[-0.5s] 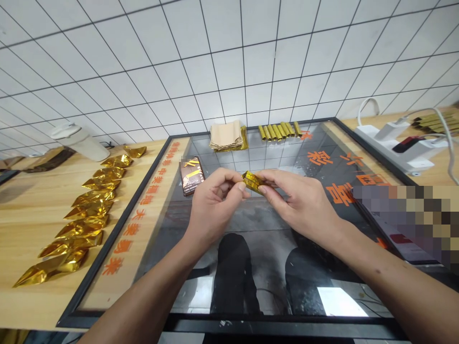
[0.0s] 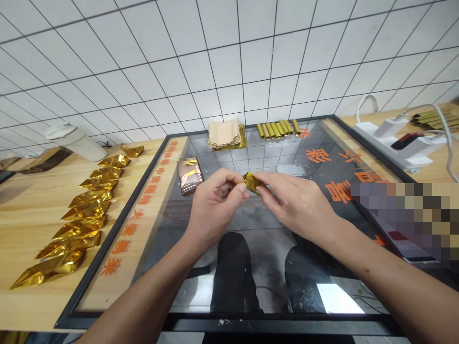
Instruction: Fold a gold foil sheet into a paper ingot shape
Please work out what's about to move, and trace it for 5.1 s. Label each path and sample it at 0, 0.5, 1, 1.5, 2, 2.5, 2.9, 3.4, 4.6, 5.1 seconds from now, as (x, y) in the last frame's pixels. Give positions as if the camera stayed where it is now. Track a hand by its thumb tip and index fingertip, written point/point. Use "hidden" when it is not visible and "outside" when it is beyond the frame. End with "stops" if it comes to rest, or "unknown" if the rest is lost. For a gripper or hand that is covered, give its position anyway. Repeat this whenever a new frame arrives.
left hand: (246, 185)/(244, 188) (249, 187)/(247, 189) (246, 186)/(246, 188) (249, 188)/(244, 190) (248, 187)/(242, 192) (249, 190)/(243, 193) (250, 191)/(246, 193) (256, 189)/(245, 187) (250, 192)/(247, 198) (248, 196)/(245, 200)
right hand: (264, 188)/(255, 179) (267, 188)/(255, 179) (265, 189)/(253, 180) (264, 193)/(248, 185) (259, 194)/(247, 187) (259, 194)/(258, 196) (260, 194)/(260, 201) stops

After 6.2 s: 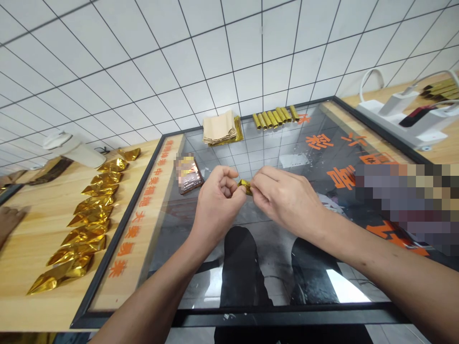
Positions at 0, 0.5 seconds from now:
left hand: (246, 190)/(238, 180) (247, 192)/(238, 194)

